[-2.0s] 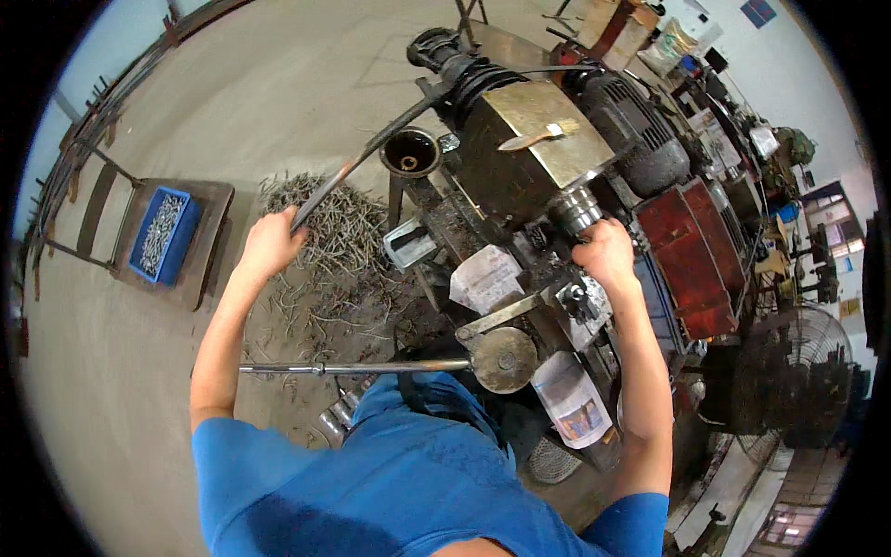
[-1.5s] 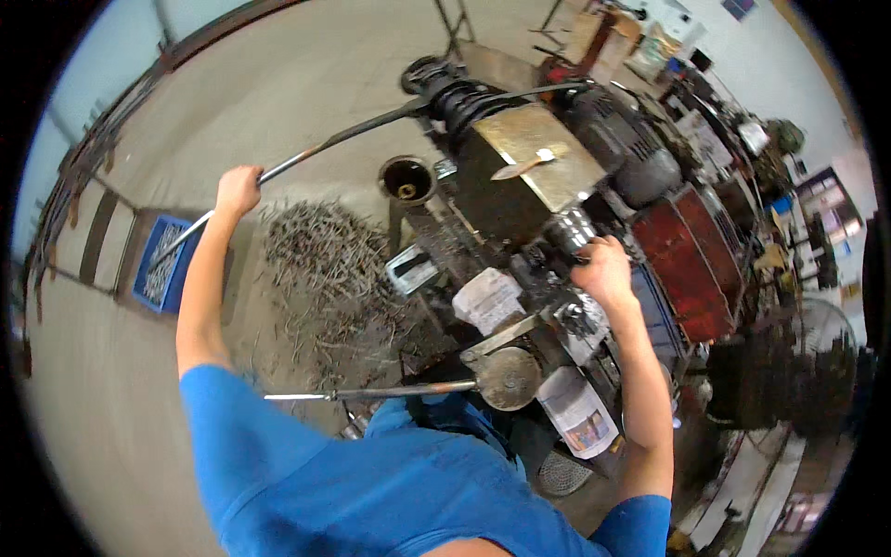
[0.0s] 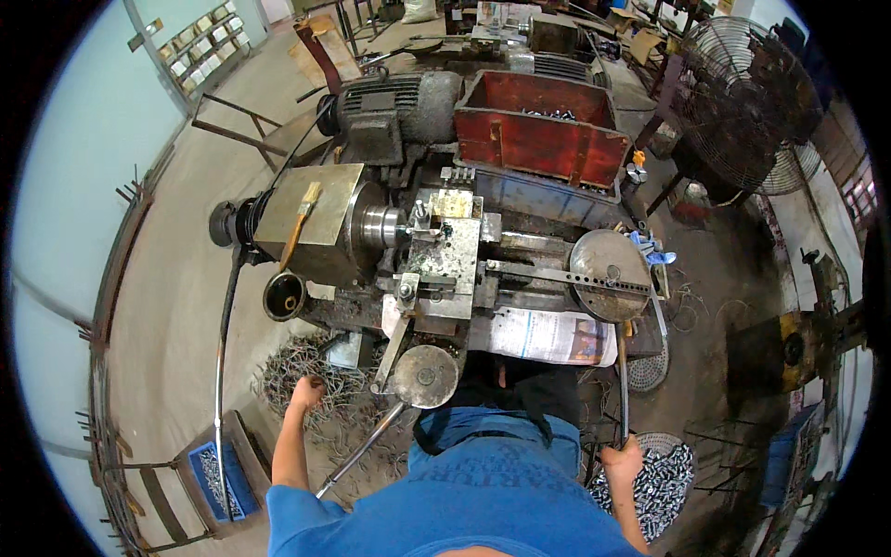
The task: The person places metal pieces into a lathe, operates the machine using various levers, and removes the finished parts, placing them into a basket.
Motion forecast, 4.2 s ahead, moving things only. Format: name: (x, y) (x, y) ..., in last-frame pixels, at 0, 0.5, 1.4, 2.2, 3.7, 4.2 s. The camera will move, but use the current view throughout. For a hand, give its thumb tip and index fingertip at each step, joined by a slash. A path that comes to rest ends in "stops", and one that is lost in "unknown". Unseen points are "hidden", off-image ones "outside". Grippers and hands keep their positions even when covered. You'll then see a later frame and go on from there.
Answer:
long curved clamping lever: (221, 362) (221, 362) (221, 362) (245, 352) hidden (233, 396)
steel feed lever on large disc: (624, 411) (686, 377) (700, 371) stops
small metal workpiece: hidden hidden hidden hidden (616, 354) (431, 317)
left hand: (323, 387)/(323, 384) (332, 348)/(322, 342) (264, 333)/(258, 325) (261, 358)/(258, 363) (323, 328)/(316, 305) (446, 318)/(442, 320)
right hand: (608, 450)/(621, 444) (691, 393)/(698, 391) (428, 258)/(425, 243) (462, 189)/(464, 172) (606, 393)/(609, 360) (465, 364)/(446, 333)

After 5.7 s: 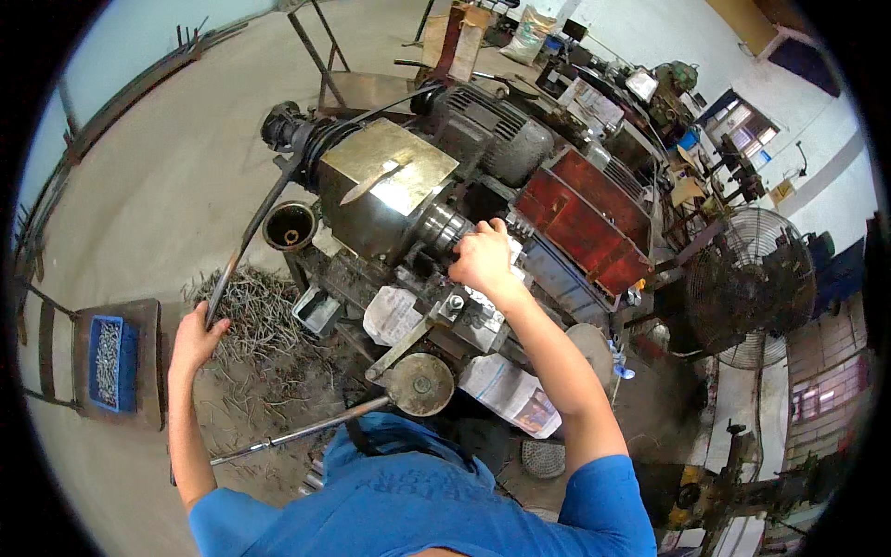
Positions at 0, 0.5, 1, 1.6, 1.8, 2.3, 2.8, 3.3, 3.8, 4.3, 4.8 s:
long curved clamping lever: (216, 298) (219, 294) (209, 278) (195, 244) (195, 244) (195, 244) (195, 244) (195, 244) (195, 244) (195, 244) (209, 262)
steel feed lever on large disc: (620, 473) (620, 473) (620, 473) (620, 473) (620, 473) (609, 474) (545, 478) (565, 480) (615, 471) stops
metal tool carriage: (477, 299) (477, 299) (477, 299) (477, 299) (477, 299) (462, 281) (457, 276) (446, 275) (459, 287) (485, 288) (485, 288)
small metal workpiece: (462, 242) (464, 240) (464, 241) (468, 240) (468, 240) (468, 240) (468, 240) (468, 240) (468, 240) (469, 240) (449, 231)
left hand: (221, 320)/(208, 311) (225, 317)/(210, 311) (200, 303)/(190, 299) (216, 243)/(211, 235) (305, 311)/(298, 301) (285, 306)/(280, 294) (265, 337)/(263, 335) (288, 304)/(282, 293) (311, 317)/(296, 307) (257, 251)/(253, 243) (221, 271)/(202, 278)
right hand: (464, 269)/(463, 257) (466, 270)/(463, 255) (464, 274)/(459, 252) (517, 302)/(520, 270) (583, 368)/(594, 341) (599, 484)/(608, 482) (522, 507)/(533, 507) (559, 502)/(569, 504) (609, 446)/(625, 433) (470, 278)/(474, 262) (448, 262)/(448, 255)

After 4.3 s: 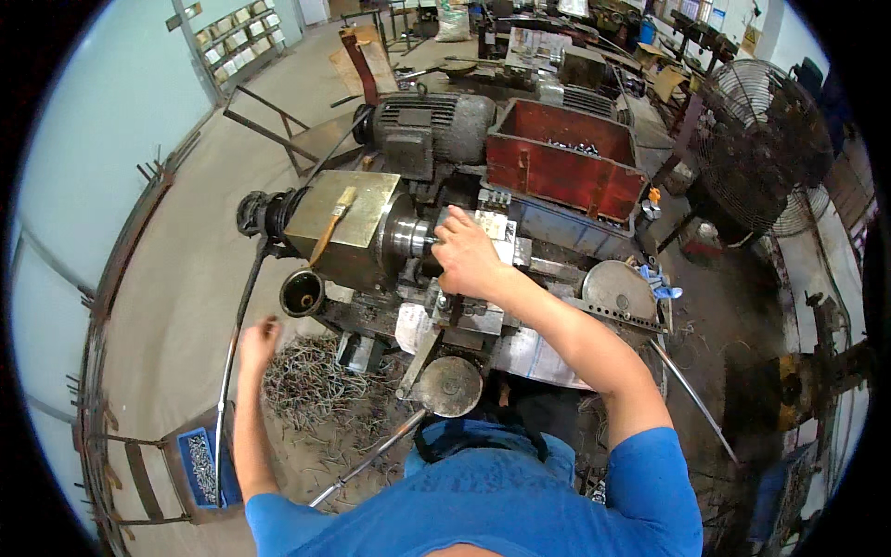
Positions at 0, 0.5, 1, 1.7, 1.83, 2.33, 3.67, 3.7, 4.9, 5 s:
long curved clamping lever: (231, 351) (243, 356) (255, 351) (255, 305) (275, 295) (278, 308) (268, 348) (268, 348) (219, 344) (219, 339)
small metal workpiece: hidden hidden hidden hidden hidden hidden (449, 350) (447, 349) (442, 241) (441, 242)
left hand: (278, 329)/(274, 324) (256, 359)/(244, 370) (268, 358)/(262, 365) (251, 359)/(258, 353) (261, 362)/(274, 352) (276, 359)/(282, 350) (446, 355)/(440, 360) (442, 353)/(436, 359) (211, 368)/(209, 366) (208, 361)/(205, 358)
right hand: (451, 272)/(449, 256) (433, 265)/(432, 259) (452, 244)/(458, 237) (682, 364)/(690, 342) (697, 438)/(704, 429) (633, 491)/(639, 489) (464, 395)/(447, 371) (461, 392)/(443, 369) (440, 261)/(447, 254) (440, 263)/(446, 253)

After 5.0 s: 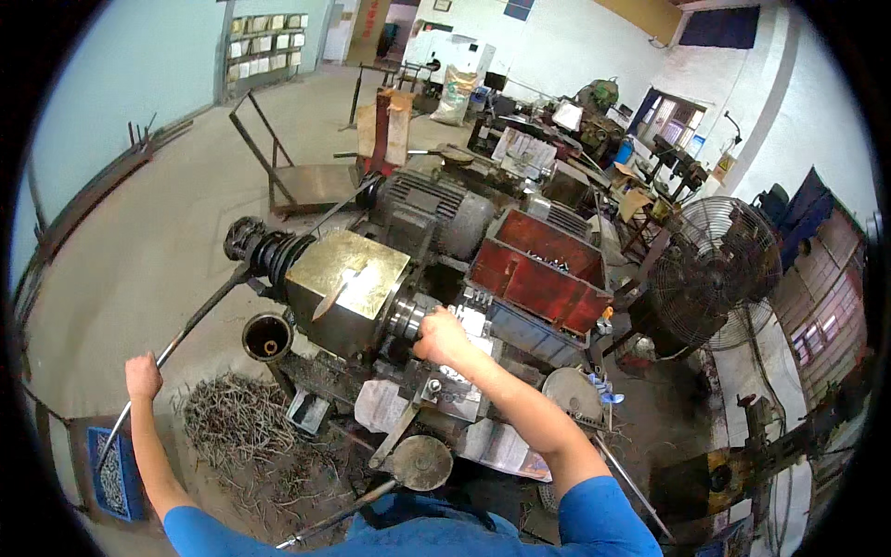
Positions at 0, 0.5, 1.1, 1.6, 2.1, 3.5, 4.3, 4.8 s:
long curved clamping lever: (170, 350) (176, 365) (176, 365) (176, 365) (176, 365) (218, 381) (214, 364) (209, 332)
steel feed lever on large disc: (635, 486) (635, 486) (615, 502) (563, 509) (625, 492) (638, 486) stops
metal tool carriage: (457, 373) (457, 373) (434, 357) (429, 355) (431, 356) (458, 361) stops
left hand: (151, 368)/(149, 364) (295, 418)/(288, 409) (260, 432)/(253, 424) (260, 439)/(257, 438) (288, 404)/(277, 399) (226, 397)/(207, 399) (214, 384)/(212, 386) (206, 363)/(207, 363)
right hand: (424, 346)/(430, 338) (522, 406)/(519, 376) (608, 512)/(615, 509) (546, 540)/(555, 538) (620, 499)/(631, 489) (420, 347)/(417, 340) (591, 375)/(597, 345) outside

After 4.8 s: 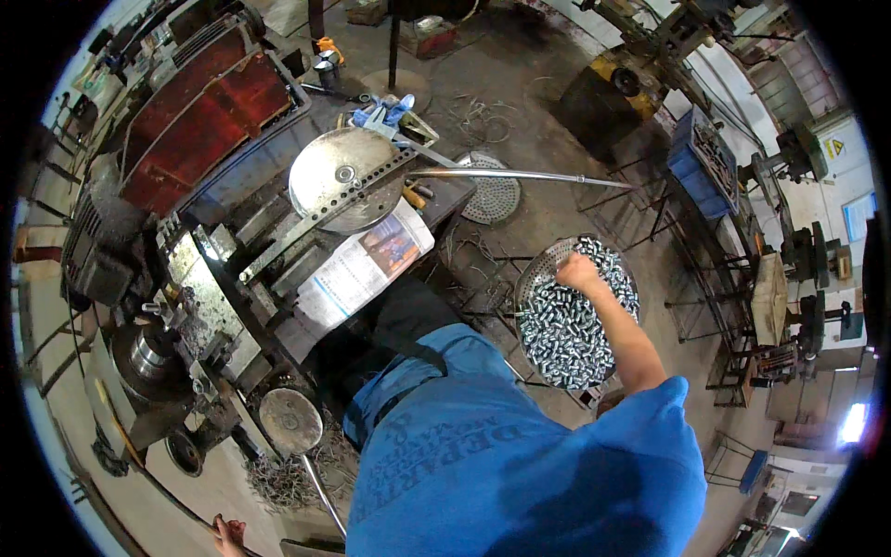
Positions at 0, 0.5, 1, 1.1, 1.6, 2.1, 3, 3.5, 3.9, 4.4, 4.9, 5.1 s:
long curved clamping lever: (188, 510) (224, 523) (222, 537) stops
steel feed lever on large disc: (526, 174) (526, 174) (526, 174) (526, 174) (526, 174) (526, 174) (526, 174) (515, 180) (502, 232) (474, 265) (523, 169) (511, 180)
metal tool carriage: (206, 304) (206, 304) (206, 304) (206, 304) (206, 304) (206, 304) (206, 304) (242, 276) (239, 286) (226, 299) (243, 281) (231, 289)
small metal workpiece: hidden hidden (234, 423) (233, 424) (179, 389) (165, 323) (161, 337) stops
left hand: (214, 516)/(215, 512) (226, 525)/(208, 521) (223, 417)/(259, 411) (227, 419)/(254, 413) (194, 457)/(201, 450) (235, 552)/(237, 553) (221, 505)/(217, 506) (254, 452)/(247, 451) (283, 487)/(279, 487) (272, 478)/(269, 478) (254, 436)/(249, 447) (262, 428)/(260, 440)
right hand: (561, 273)/(562, 266) (539, 250)/(536, 245) (284, 417)/(244, 422) (283, 425)/(245, 427) (218, 388)/(196, 385) (191, 336)/(184, 325) (197, 345)/(170, 341) (482, 180)/(471, 156) (530, 258)/(536, 246) (504, 302)/(513, 286) (507, 168)/(503, 137) (454, 198)/(445, 167)

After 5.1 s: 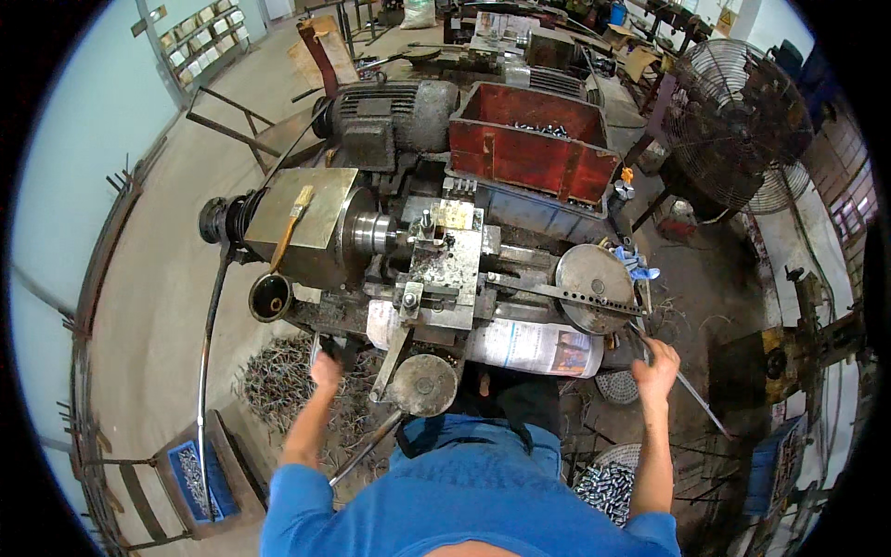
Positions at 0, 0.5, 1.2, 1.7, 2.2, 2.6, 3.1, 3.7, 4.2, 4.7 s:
long curved clamping lever: (206, 355) (206, 355) (238, 358) (240, 349) (213, 318) (211, 315) (213, 318) (225, 402) stops
small metal workpiece: (397, 234) (402, 233) (395, 232) (522, 119) hidden hidden hidden hidden hidden hidden
small metal workpiece: hidden hidden hidden hidden hidden hidden hidden (592, 381) (454, 339) (405, 253)
left hand: (336, 352)/(323, 355) (264, 331)/(258, 326) (248, 367)/(235, 367) (248, 360)/(247, 361) (230, 349)/(230, 351) (223, 347)/(223, 348) (228, 347)/(228, 348) (301, 330)/(306, 317) (450, 335)/(452, 355) (314, 303)/(321, 305)
right hand: (640, 361)/(650, 338) (423, 266)/(418, 250) (404, 260)/(408, 250) (532, 170)/(526, 133) (661, 416)/(668, 401) (606, 486)/(608, 475) (605, 476)/(608, 466) (597, 418)/(595, 389) (471, 384)/(454, 355) (426, 287)/(416, 267)

